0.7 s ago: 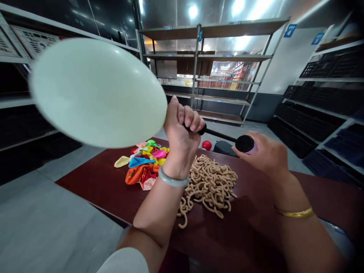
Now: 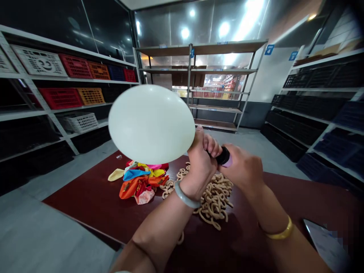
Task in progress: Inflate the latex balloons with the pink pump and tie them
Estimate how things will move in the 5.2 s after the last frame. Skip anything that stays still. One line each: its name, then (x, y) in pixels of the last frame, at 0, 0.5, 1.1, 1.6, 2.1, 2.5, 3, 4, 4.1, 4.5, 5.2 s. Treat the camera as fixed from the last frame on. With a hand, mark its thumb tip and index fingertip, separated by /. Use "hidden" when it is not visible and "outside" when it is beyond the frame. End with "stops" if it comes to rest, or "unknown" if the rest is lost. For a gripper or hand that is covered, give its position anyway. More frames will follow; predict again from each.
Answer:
pale white balloon: (152, 124) (99, 114) (141, 125) (159, 134) (148, 129) (152, 134) (171, 132) (174, 136) (167, 133) (134, 124) (168, 134)
pink hand pump: (230, 159) (233, 156) (231, 158) (246, 161) (237, 161) (252, 164) (235, 165) (239, 168) (238, 167) (255, 165) (240, 167)
left hand: (201, 125)/(205, 147) (174, 113)/(180, 137) (186, 121)/(187, 139) (192, 130)/(191, 143) (185, 124)/(183, 138) (185, 127)/(184, 140) (203, 135)/(200, 146) (207, 138)/(205, 150) (200, 134)/(197, 145) (178, 121)/(176, 136) (199, 135)/(196, 145)
right hand: (217, 158)/(223, 150) (222, 156)/(228, 148) (219, 159)/(224, 150) (226, 159)/(231, 154) (221, 163)/(226, 154) (231, 163)/(235, 155) (219, 164)/(225, 158) (222, 165)/(227, 160) (221, 166)/(227, 159) (234, 166)/(238, 156) (224, 169)/(228, 159)

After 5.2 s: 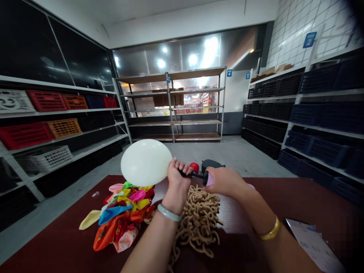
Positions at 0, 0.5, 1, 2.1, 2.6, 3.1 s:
pale white balloon: (147, 162) (127, 168) (160, 171) (148, 162) (138, 159) (150, 155)
pink hand pump: (220, 181) (232, 179) (220, 186) (222, 183) (215, 182) (239, 193)
left hand: (177, 157)/(176, 168) (166, 153)/(166, 166) (187, 163)/(185, 172) (184, 157)/(186, 170) (171, 154)/(173, 163) (178, 155)/(187, 154)
right hand: (205, 187)/(209, 174) (212, 183)/(215, 170) (207, 190)/(211, 182) (203, 188)/(199, 166) (201, 185)/(197, 171) (221, 182)/(221, 172)

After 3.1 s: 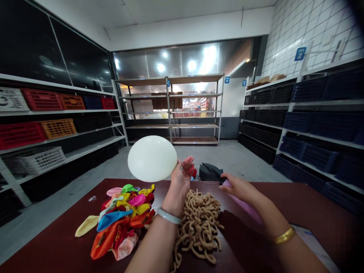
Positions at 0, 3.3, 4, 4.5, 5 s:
pale white balloon: (152, 159) (151, 157) (165, 160) (180, 160) (186, 159)
pink hand pump: (239, 198) (256, 219) stops
piece of tan rope: hidden (178, 187) (196, 176) (206, 179) (188, 187)
left hand: (180, 159)/(189, 159) (157, 174)/(160, 179) (169, 174)/(171, 180) (182, 177)/(183, 184) (188, 181)/(190, 185)
right hand: (222, 186)/(221, 177) (172, 180)/(174, 179) (196, 173)/(198, 170) (203, 170)/(206, 168) (190, 186)/(189, 187)

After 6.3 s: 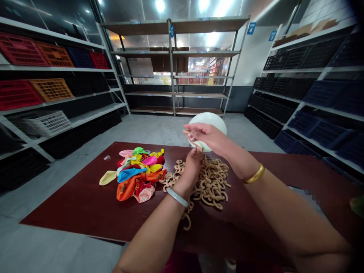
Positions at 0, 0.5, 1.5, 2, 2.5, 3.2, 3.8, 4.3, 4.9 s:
pale white balloon: (208, 127) (216, 127) (222, 134) (221, 132) (214, 134) (218, 131) (216, 128) (213, 130) (213, 122)
piece of tan rope: (195, 144) (204, 151) (212, 156) (216, 161) (221, 159) (218, 160) (219, 163) (219, 166) (214, 162)
left hand: (203, 150)/(200, 154) (209, 149)/(204, 154) (212, 153)/(213, 159) (215, 156)/(217, 162) (221, 157)/(222, 163) (218, 159)/(219, 165) (216, 161)/(217, 165) (215, 162)/(218, 164) (214, 158)/(216, 158)
right hand: (191, 134)/(185, 127) (207, 153)/(203, 157) (215, 163)/(213, 164) (222, 158)/(220, 158) (225, 156)/(224, 157) (226, 158)/(222, 158) (224, 159)/(222, 158) (222, 163)/(226, 163) (223, 156)/(218, 157)

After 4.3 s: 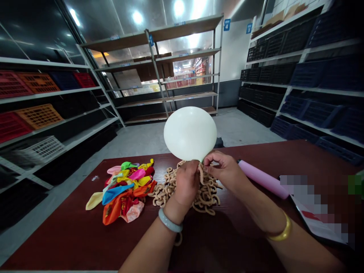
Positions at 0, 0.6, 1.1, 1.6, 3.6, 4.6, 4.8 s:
pale white balloon: (190, 134) (189, 126) (189, 134) (186, 134) hidden hidden hidden
pink hand pump: (258, 177) (258, 177) (258, 177) (258, 177) hidden (253, 174) (242, 165)
piece of tan rope: (201, 171) (196, 167) (206, 166) (199, 164) hidden hidden hidden
yellow balloon: hidden hidden hidden hidden (157, 153) (162, 156) (167, 154)
left hand: (198, 168)/(201, 169) (196, 163)/(199, 163) (205, 166)/(210, 167) (199, 161)/(203, 164) (168, 153)/(176, 153) (169, 151)/(169, 147) (170, 152)/(170, 147)
right hand: (203, 168)/(207, 167) (201, 161)/(199, 161) (208, 156)/(206, 156) (200, 161)/(197, 160) (162, 148)/(163, 147) (243, 174)/(246, 169) (235, 168)/(234, 160)

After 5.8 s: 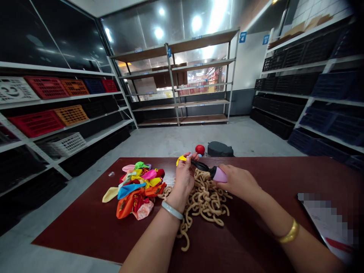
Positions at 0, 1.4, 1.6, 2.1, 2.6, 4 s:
yellow balloon: (181, 160) (184, 157) (185, 161) (177, 163) (184, 165) (152, 167)
left hand: (190, 155)/(188, 154) (191, 155)/(200, 156) (179, 154)/(197, 154) (185, 154)/(187, 149) (197, 159)/(197, 156) (167, 150)/(168, 151)
right hand: (218, 181)/(220, 173) (214, 180)/(217, 166) stops

